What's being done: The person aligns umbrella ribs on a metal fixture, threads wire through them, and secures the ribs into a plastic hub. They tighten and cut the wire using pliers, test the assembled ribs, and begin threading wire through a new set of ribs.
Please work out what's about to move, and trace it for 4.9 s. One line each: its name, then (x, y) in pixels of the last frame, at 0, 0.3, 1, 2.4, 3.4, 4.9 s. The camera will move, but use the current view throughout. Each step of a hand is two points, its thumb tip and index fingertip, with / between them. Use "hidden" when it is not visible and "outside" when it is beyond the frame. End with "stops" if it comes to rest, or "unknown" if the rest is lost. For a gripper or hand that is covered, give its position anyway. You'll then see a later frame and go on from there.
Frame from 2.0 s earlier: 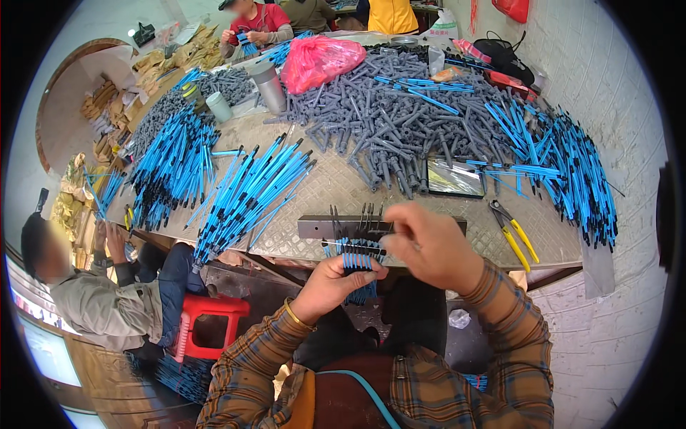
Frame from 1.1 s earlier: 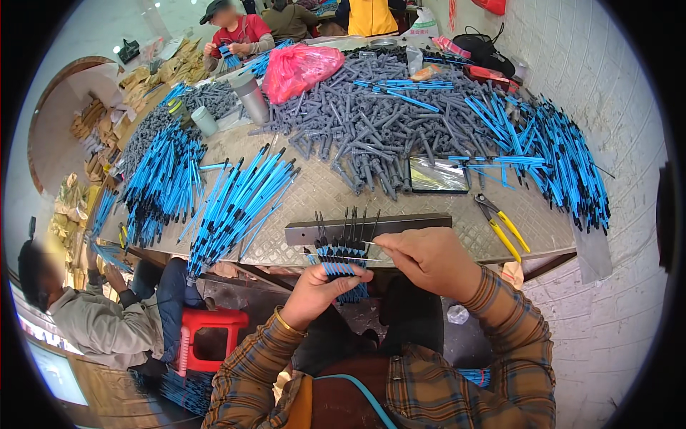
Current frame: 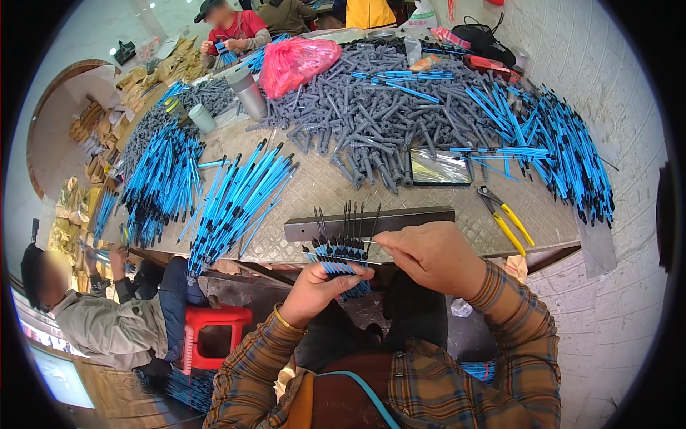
thin metal wire: (359, 239) (360, 240) hidden hidden hidden (333, 234)
left hand: (356, 280)/(366, 271) (357, 282)/(367, 272) (362, 289)/(372, 279) (367, 293)/(376, 285) (363, 297)/(371, 287) (362, 282)/(373, 275)
right hand: (393, 254)/(385, 242) (395, 256)/(386, 243) (376, 261)/(362, 244) (370, 266)/(355, 249) (354, 268)/(338, 255) (360, 240)/(360, 234)

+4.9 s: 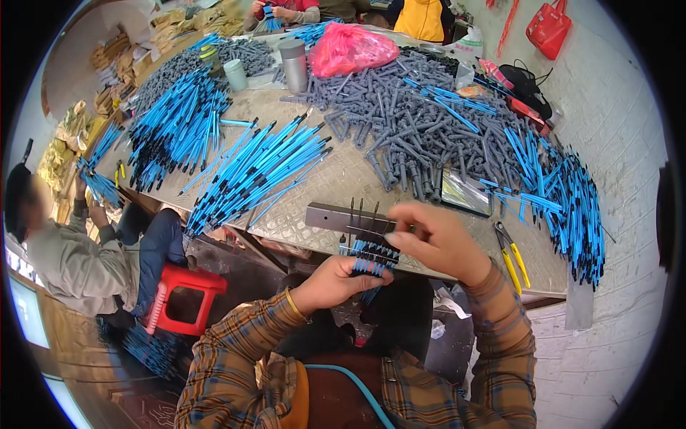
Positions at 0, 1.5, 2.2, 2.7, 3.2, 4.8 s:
thin metal wire: (370, 231) hidden hidden hidden (397, 225) hidden
right hand: (396, 243)/(396, 238) (465, 187)/(467, 186) (464, 190)/(464, 187) (445, 232)/(444, 225) (440, 233)/(435, 224) (400, 218)/(396, 211)

